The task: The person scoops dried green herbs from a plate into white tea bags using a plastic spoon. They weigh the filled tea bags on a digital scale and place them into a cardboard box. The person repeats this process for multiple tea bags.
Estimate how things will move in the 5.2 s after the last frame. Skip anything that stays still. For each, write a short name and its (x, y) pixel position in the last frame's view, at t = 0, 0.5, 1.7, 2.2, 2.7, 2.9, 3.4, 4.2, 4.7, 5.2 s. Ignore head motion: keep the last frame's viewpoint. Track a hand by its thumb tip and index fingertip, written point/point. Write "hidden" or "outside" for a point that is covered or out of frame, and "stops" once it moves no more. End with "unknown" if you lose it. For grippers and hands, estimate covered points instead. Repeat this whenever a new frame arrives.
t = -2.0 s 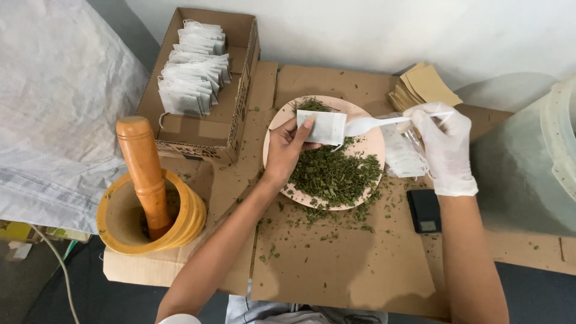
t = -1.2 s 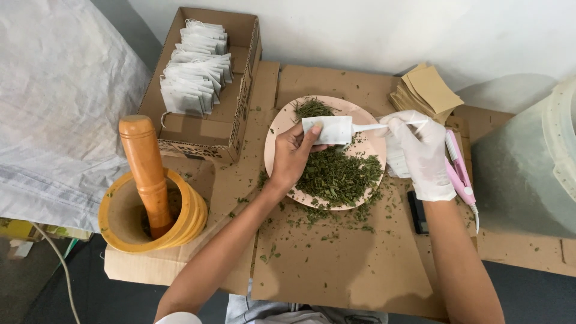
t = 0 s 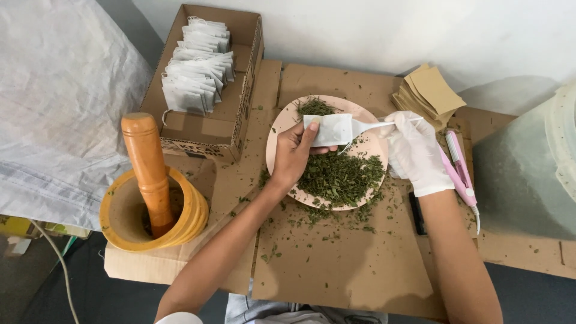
white tea bag: (328, 130) (321, 116) (363, 157) (351, 160) (347, 158) (346, 155) (347, 151) (348, 146) (354, 139) (351, 141)
white plastic spoon: (375, 125) (371, 152) (348, 171) stops
left hand: (313, 124)/(327, 121) (315, 123)/(321, 116) (342, 147)/(351, 134) (348, 153)/(352, 154) (344, 152)/(347, 156) (346, 153)/(346, 155) (346, 153)/(346, 151) (352, 165)/(356, 148) (348, 157)/(347, 155) (344, 148)/(352, 145)
right hand: (396, 114)/(385, 117) (389, 140)/(386, 140) (369, 142)/(369, 133) (359, 150)/(359, 145) (358, 148)/(356, 146) (361, 145)/(358, 142) (362, 142)/(362, 136) (357, 144)/(360, 138) (363, 143)/(364, 136) (361, 145)/(367, 143)

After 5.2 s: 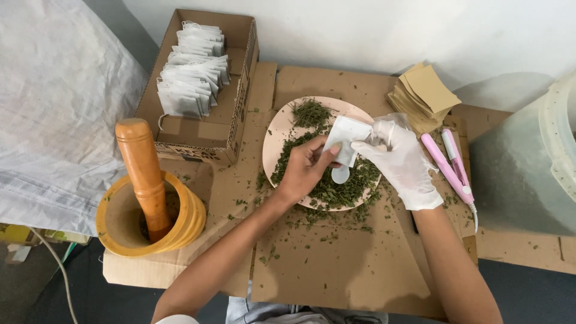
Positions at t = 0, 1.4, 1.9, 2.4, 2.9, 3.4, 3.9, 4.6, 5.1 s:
white tea bag: (347, 140) (337, 155) (343, 146) (342, 143) (344, 140) (337, 145) (340, 141) (343, 139) (343, 146)
left hand: (340, 147)/(348, 145) (335, 144)/(338, 150) (340, 150)/(345, 144) (341, 154)/(346, 148) (348, 160)/(350, 140) (344, 158)/(348, 147) (339, 147)/(341, 148) (332, 138)/(339, 144) (327, 138)/(333, 143)
right hand: (356, 144)/(362, 142) (347, 146)/(347, 143) (358, 137)/(361, 133) (356, 134)/(358, 132) (364, 131)/(367, 128) (354, 136)/(357, 134) (358, 132)/(361, 127) (340, 139)/(351, 143) (355, 137)/(356, 124)

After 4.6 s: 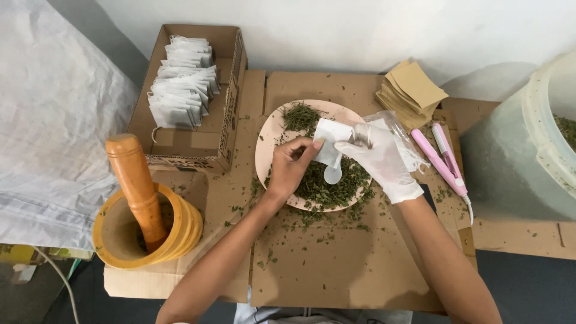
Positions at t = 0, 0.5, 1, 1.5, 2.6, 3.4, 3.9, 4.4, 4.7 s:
white tea bag: (330, 141) (331, 148) (334, 150) (383, 166) (385, 151) (436, 182) (439, 181) (434, 176) (435, 177)
left hand: (320, 141)/(327, 146) (315, 140)/(322, 145) (327, 152)/(326, 143) (368, 164)/(369, 156) (369, 156)/(376, 150) (420, 175)/(427, 170) (413, 168)/(420, 165) (410, 166)/(417, 162) (410, 165)/(414, 162)
right hand: (326, 141)/(337, 145) (342, 138)/(342, 126) (353, 147)/(353, 138) (401, 171)/(406, 163) (451, 227)/(440, 220) (453, 181)/(457, 169) (459, 184)/(464, 174) stops

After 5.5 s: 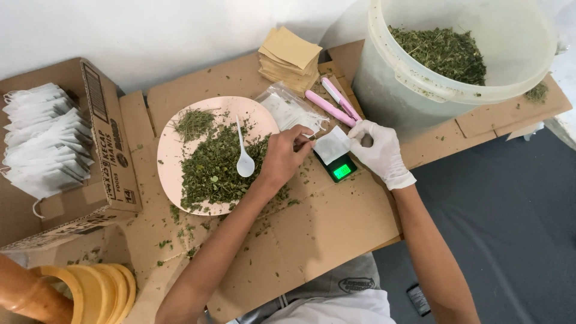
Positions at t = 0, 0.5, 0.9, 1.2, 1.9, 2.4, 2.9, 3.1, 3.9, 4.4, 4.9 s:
white tea bag: (332, 145) (332, 146) (332, 146) (332, 146) (331, 146) (331, 145) (331, 145) (331, 145) (322, 148) (242, 160) (184, 138)
left hand: (312, 144)/(314, 135) (310, 142)/(310, 133) (310, 140)/(309, 132) (309, 139)/(308, 132) (312, 136)/(312, 134) (309, 135)/(305, 143) (309, 134)/(305, 143) (308, 134)/(304, 143) (278, 130)/(275, 143) (235, 154)/(248, 143) (185, 137)/(194, 142)
right hand: (350, 141)/(347, 138) (358, 132)/(358, 131) (364, 129)/(362, 128) (364, 128)/(363, 128) (353, 137)/(354, 138) (358, 126)/(362, 133) (369, 118)/(367, 129) (373, 118)/(371, 127) (336, 142)/(341, 141) (260, 145)/(256, 136) (244, 135)/(223, 130)

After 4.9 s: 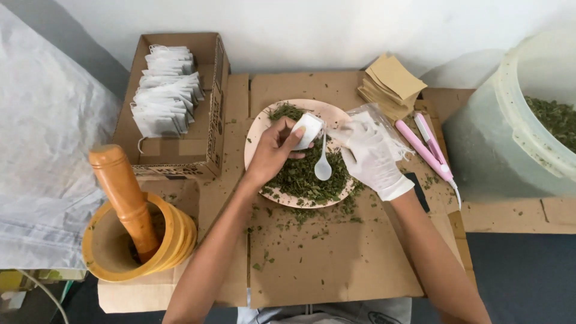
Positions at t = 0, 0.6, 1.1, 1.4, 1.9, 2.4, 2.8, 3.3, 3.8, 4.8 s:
white tea bag: (306, 131) (301, 135) (306, 146) (308, 148) (309, 139) (310, 136) (308, 138) (291, 127) (290, 123) (335, 143)
white plastic spoon: (323, 153) (341, 133) (347, 130) (331, 141) (328, 141) (328, 140) (324, 142) (334, 138) (340, 132) (305, 138)
left hand: (301, 130)/(303, 137) (292, 127)/(302, 141) (300, 136)/(308, 149) (303, 140)/(304, 152) (299, 134)/(304, 134) (298, 134)/(304, 134) (295, 133)/(299, 135) (276, 121)/(283, 127) (287, 127)/(287, 126) (332, 157)/(329, 153)
right hand: (340, 144)/(325, 134) (346, 140)/(346, 135) (356, 137)/(354, 131) (344, 144)/(334, 140) (338, 145)/(331, 141) (336, 142)/(332, 138) (335, 145)/(327, 141) (341, 141)/(337, 139) (349, 135)/(347, 133) (349, 141)/(354, 140)

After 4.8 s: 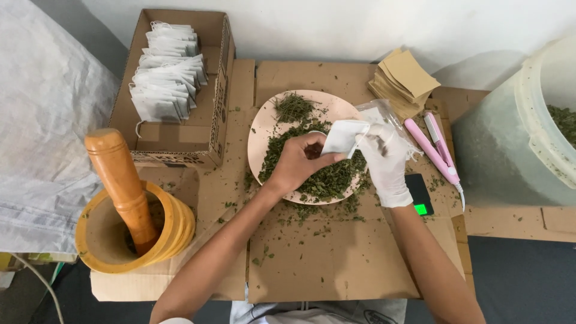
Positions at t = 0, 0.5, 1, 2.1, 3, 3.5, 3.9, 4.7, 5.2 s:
white tea bag: (345, 139) (339, 137) (327, 148) (336, 131) (354, 142) (426, 181) (420, 184) stops
white plastic spoon: (318, 133) (314, 134) hidden hidden (333, 143) (355, 146) stops
left hand: (341, 153)/(337, 149) (331, 143)/(340, 131) (330, 141)/(334, 152) (329, 144)/(334, 141) (327, 139)/(337, 148) (332, 139)/(344, 142) (334, 138)/(346, 142) (332, 137)/(344, 136) (330, 136)/(337, 125)
right hand: (357, 136)/(363, 136) (352, 139)/(356, 134) (341, 144)/(341, 140) (339, 141)/(346, 135) (371, 143)/(376, 138) (438, 188)/(446, 189) (437, 188)/(441, 188) (461, 193)/(465, 190) (457, 191)/(459, 188)

